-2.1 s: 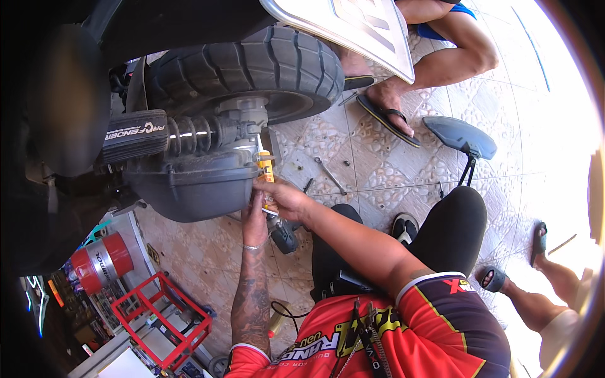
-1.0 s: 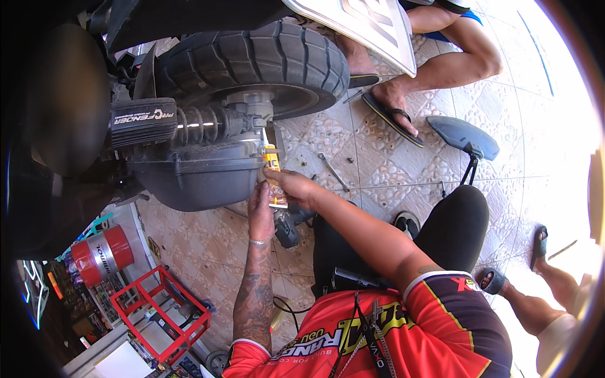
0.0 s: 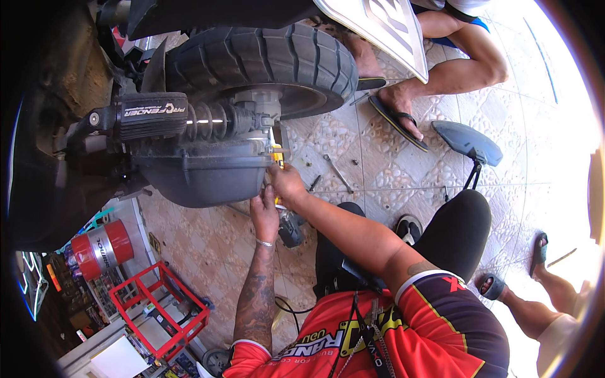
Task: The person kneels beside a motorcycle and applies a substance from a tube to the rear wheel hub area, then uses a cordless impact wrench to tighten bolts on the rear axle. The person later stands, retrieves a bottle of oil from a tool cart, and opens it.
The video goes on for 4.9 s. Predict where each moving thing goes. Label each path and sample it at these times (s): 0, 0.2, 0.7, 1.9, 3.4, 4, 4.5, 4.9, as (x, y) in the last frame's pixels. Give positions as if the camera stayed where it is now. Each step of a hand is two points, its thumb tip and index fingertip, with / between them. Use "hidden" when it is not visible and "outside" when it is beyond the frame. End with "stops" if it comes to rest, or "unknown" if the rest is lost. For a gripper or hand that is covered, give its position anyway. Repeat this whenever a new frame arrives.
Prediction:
right hand: (270, 160)/(268, 170) (271, 160)/(269, 169) (274, 154)/(269, 161) (267, 168)/(265, 177) (269, 188)/(266, 185) (263, 187)/(262, 176) (262, 171)/(260, 174) (265, 169)/(262, 175)

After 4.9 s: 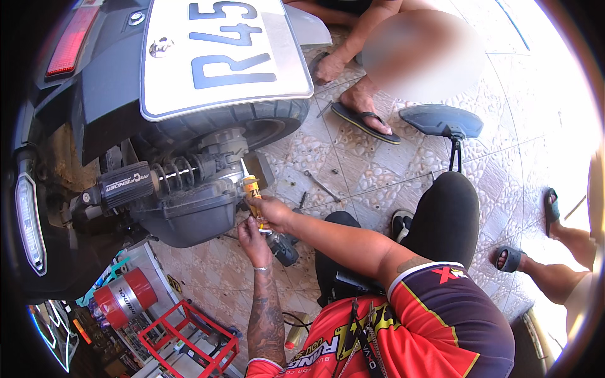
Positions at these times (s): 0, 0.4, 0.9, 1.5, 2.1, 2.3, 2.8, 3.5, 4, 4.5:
right hand: (248, 199)/(247, 204) (245, 200)/(248, 203) (244, 202)/(248, 204) (250, 184)/(251, 194) (250, 184)/(249, 193) (250, 181)/(249, 195) (249, 182)/(247, 194) (251, 181)/(250, 192) (248, 183)/(245, 191) (249, 183)/(245, 188)

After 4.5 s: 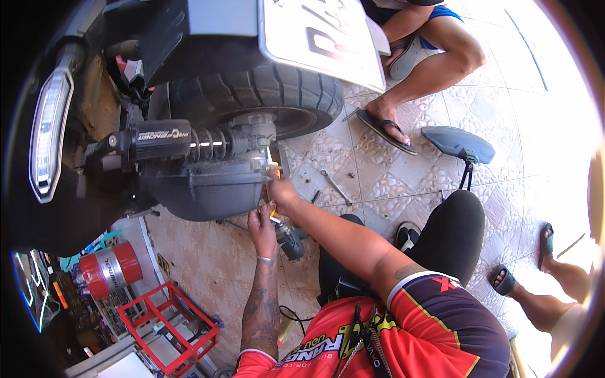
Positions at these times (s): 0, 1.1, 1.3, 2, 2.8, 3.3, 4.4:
right hand: (268, 171)/(262, 176) (270, 174)/(262, 190) (272, 173)/(265, 191) (271, 193)/(269, 201) (267, 171)/(264, 176) (269, 169)/(264, 175) (271, 167)/(266, 175)

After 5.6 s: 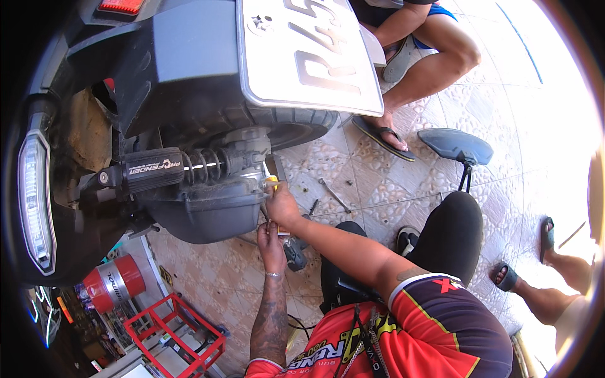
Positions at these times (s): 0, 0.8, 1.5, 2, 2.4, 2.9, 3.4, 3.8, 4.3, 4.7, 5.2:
yellow squeeze tube with white nozzle: (272, 188) (272, 193) (318, 181) (375, 193) stops
left hand: (271, 223)/(275, 221) (273, 224)/(274, 222) (301, 229)/(295, 223) (304, 231)/(291, 223) (302, 229)/(288, 221) (300, 230)/(284, 221) (301, 230)/(284, 222) (299, 230)/(282, 223) (295, 232)/(277, 226) (284, 237)/(267, 231) (281, 238)/(269, 233)
right hand: (269, 186)/(276, 190) (269, 186)/(261, 194) (313, 189)/(322, 183) (357, 155)/(363, 157) (381, 103)/(379, 120) (371, 166)/(385, 168) (371, 148)/(381, 150) (371, 145)/(383, 150) (374, 142)/(387, 150) stops

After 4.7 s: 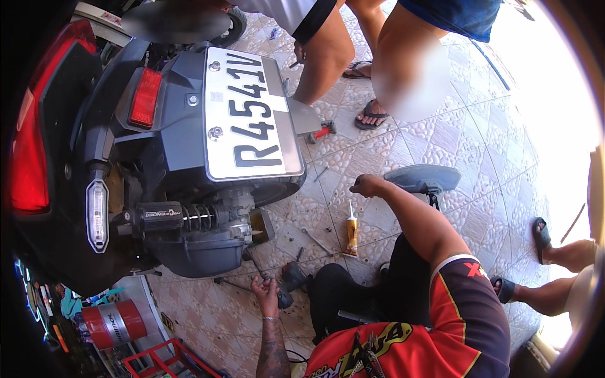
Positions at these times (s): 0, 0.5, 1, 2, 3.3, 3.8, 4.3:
right hand: (349, 190)/(361, 194) (349, 190)/(362, 196) (349, 191)/(361, 195) (350, 190)/(363, 196) (333, 225)/(333, 220) (297, 228)/(298, 223) (251, 217)/(254, 213)

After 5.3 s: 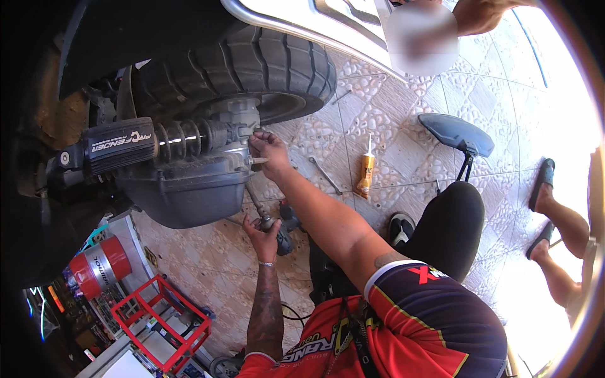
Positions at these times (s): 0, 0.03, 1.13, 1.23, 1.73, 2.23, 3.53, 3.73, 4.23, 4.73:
right hand: (251, 138)/(256, 134) (251, 139)/(256, 134) (250, 135)/(252, 132) (249, 133)/(251, 132) (251, 129)/(237, 138) (253, 130)/(238, 134) (254, 131)/(240, 134) (251, 129)/(240, 135) (254, 130)/(241, 134) (253, 128)/(243, 130)

